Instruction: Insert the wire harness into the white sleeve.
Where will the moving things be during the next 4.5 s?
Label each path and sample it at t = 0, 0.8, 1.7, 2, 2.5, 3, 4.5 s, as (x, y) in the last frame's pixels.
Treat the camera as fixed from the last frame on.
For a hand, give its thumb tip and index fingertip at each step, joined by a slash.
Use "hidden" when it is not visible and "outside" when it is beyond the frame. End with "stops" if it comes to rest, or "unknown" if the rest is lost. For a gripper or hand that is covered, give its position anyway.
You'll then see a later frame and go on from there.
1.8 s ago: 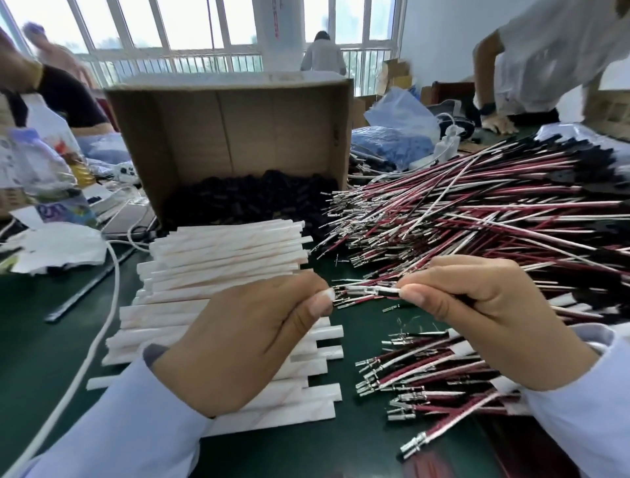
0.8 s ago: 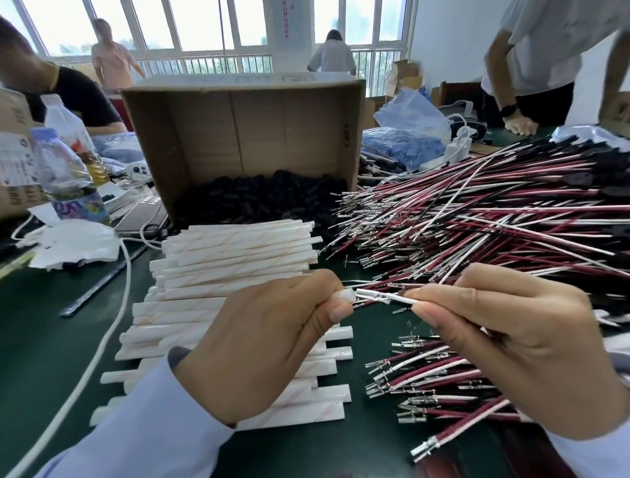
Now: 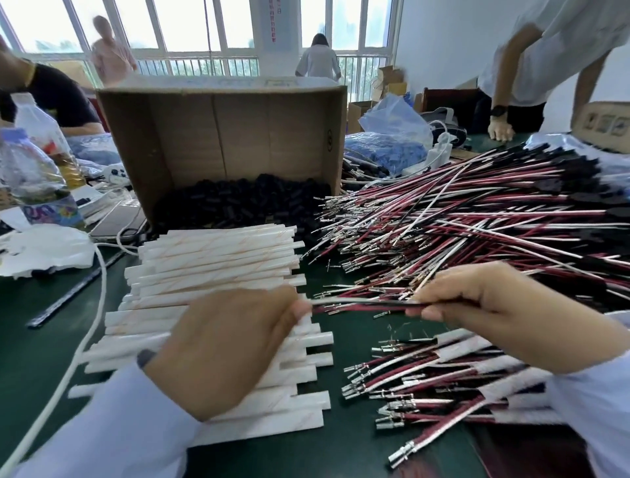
red, white and black wire harness: (384, 306) (458, 315) (442, 335) (442, 337) (445, 334) (445, 334) hidden
white sleeve: (302, 304) (408, 323) (498, 319) (502, 320) (505, 318) (505, 318) hidden
red, white and black wire harness: (512, 241) (512, 241) (512, 241) (496, 229) (492, 329) (500, 273) (407, 312)
left hand: (308, 306)/(279, 320) (467, 335)/(417, 320) (413, 351)/(432, 331) (421, 349)/(431, 319) (430, 306)/(436, 307) (424, 268)/(407, 275) (291, 431)/(291, 391)
right hand: (420, 306)/(409, 313) (406, 335)/(402, 341) (560, 223)/(565, 220) (500, 241)/(500, 238) unknown

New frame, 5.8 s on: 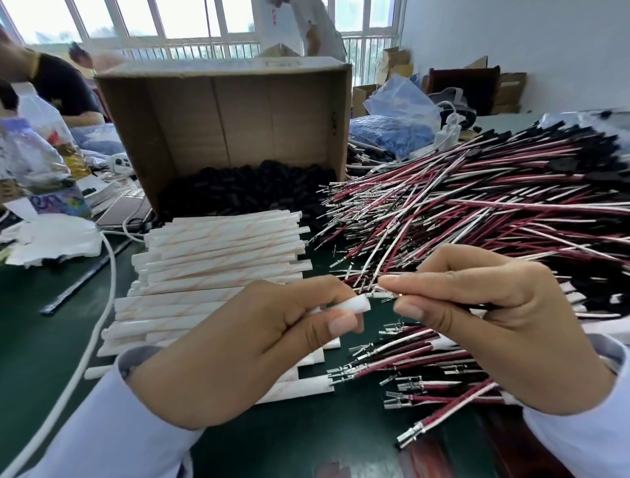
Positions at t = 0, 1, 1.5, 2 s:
red, white and black wire harness: (392, 292) hidden hidden (378, 320)
white sleeve: (349, 306) hidden hidden (347, 322)

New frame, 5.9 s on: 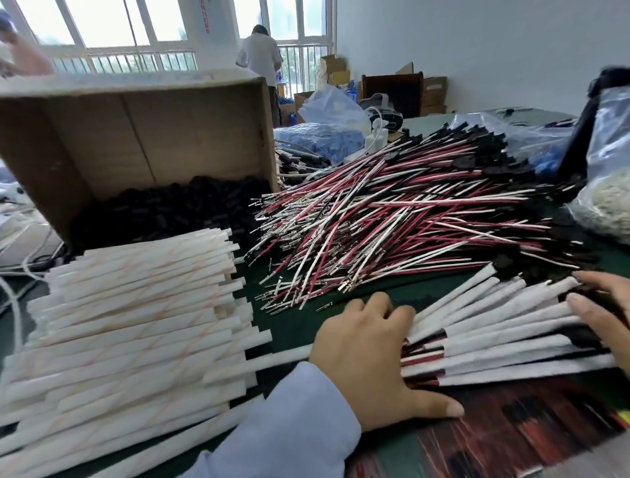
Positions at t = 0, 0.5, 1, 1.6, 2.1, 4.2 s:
white sleeve: (266, 361) (271, 379) hidden hidden hidden (284, 320)
left hand: (460, 409)/(416, 317) (481, 391)/(428, 301) unknown

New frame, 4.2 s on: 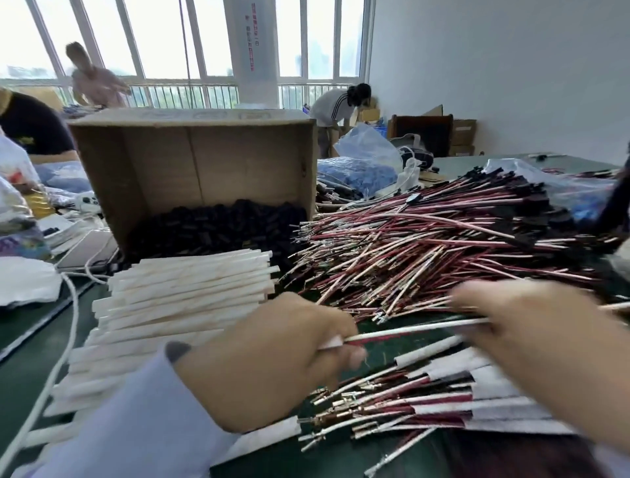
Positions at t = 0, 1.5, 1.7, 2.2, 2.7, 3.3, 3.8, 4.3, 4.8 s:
red, white and black wire harness: (433, 327) (392, 290) (387, 299) (390, 303) (383, 324) (381, 328) (372, 320) (420, 356) (463, 328)
white sleeve: (331, 343) (338, 308) (339, 308) (342, 306) (340, 325) (329, 319) (290, 327) (394, 362) (392, 337)
left hand: (373, 350)/(350, 364) (344, 316)/(373, 314) (346, 319)/(369, 323) (345, 313)/(367, 328) (349, 330)/(368, 332) (345, 327)/(360, 318) (321, 310)/(304, 312) (379, 334)/(360, 356) (430, 341)/(400, 344)
right hand: (420, 337)/(432, 321) (407, 289)/(385, 274) (399, 298)/(380, 292) (405, 306)/(392, 289) (398, 320)/(381, 324) (393, 329)/(381, 343) (397, 329)/(382, 329) (417, 367)/(413, 379) (504, 322)/(486, 318)

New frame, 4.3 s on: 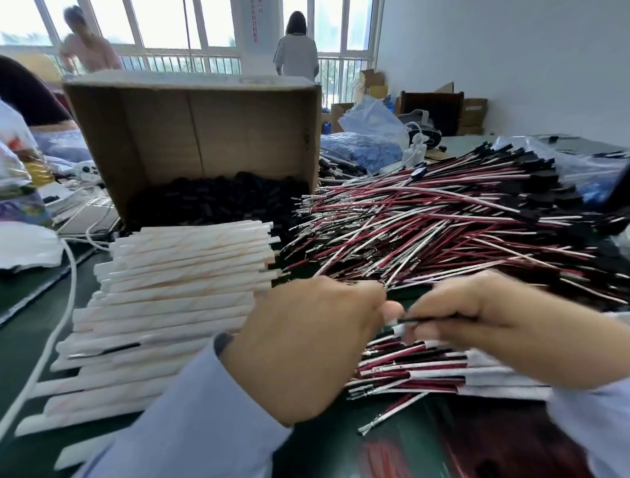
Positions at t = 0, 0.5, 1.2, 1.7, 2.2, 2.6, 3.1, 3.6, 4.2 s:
red, white and black wire harness: (418, 319) (464, 288) (411, 327) (399, 328) (399, 328) hidden hidden hidden hidden
white sleeve: (392, 323) (391, 295) (461, 309) (452, 311) (452, 311) hidden hidden hidden hidden
red, white and black wire harness: (448, 193) (448, 193) (448, 193) (473, 187) (457, 285) (370, 292) (352, 316) (365, 295) (357, 291)
white sleeve: (238, 403) (238, 403) (238, 403) (238, 403) (238, 403) (238, 403) (267, 394) (317, 302) (301, 300)
left hand: (378, 299)/(359, 319) (429, 298)/(399, 306) (415, 344)/(405, 325) (396, 292)/(401, 258) (404, 265)/(386, 272) (346, 290)/(332, 320) (258, 408)/(244, 419) (317, 297)/(339, 292) (321, 300)/(330, 299)
right hand: (414, 330)/(410, 343) (505, 286)/(487, 284) (554, 158)/(548, 150) (512, 197)/(518, 218) unknown

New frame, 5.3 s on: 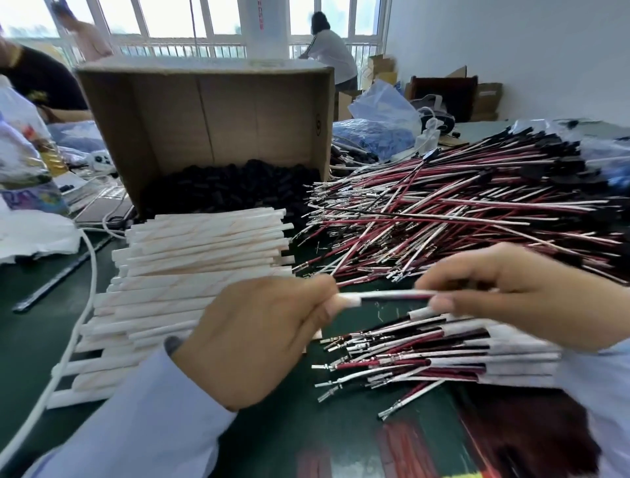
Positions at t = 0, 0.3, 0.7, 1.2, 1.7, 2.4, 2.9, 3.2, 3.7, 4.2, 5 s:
red, white and black wire harness: (394, 295) (429, 312) (519, 298) (439, 312) (416, 315) hidden hidden hidden hidden hidden hidden
white sleeve: (345, 300) (406, 312) (450, 303) (485, 296) (458, 304) hidden hidden hidden hidden hidden hidden
red, white and black wire harness: (441, 221) (441, 221) (441, 221) (441, 221) (497, 284) (362, 311) (365, 305) (370, 298) (386, 267) (373, 276) (368, 298)
pair of white sleeves: hidden hidden hidden hidden hidden (235, 372) (241, 385) (243, 379) (323, 276) (330, 278) (325, 294)
left hand: (345, 297)/(317, 314) (418, 308)/(372, 320) unknown
right hand: (430, 304)/(419, 309) (426, 331)/(401, 310) (500, 323)/(458, 296) (472, 240)/(470, 199) (535, 299)/(499, 291) (357, 299)/(370, 336) (371, 292)/(376, 315) (376, 291)/(363, 309) (392, 260)/(373, 252) (382, 272)/(364, 271) (373, 290)/(358, 295)

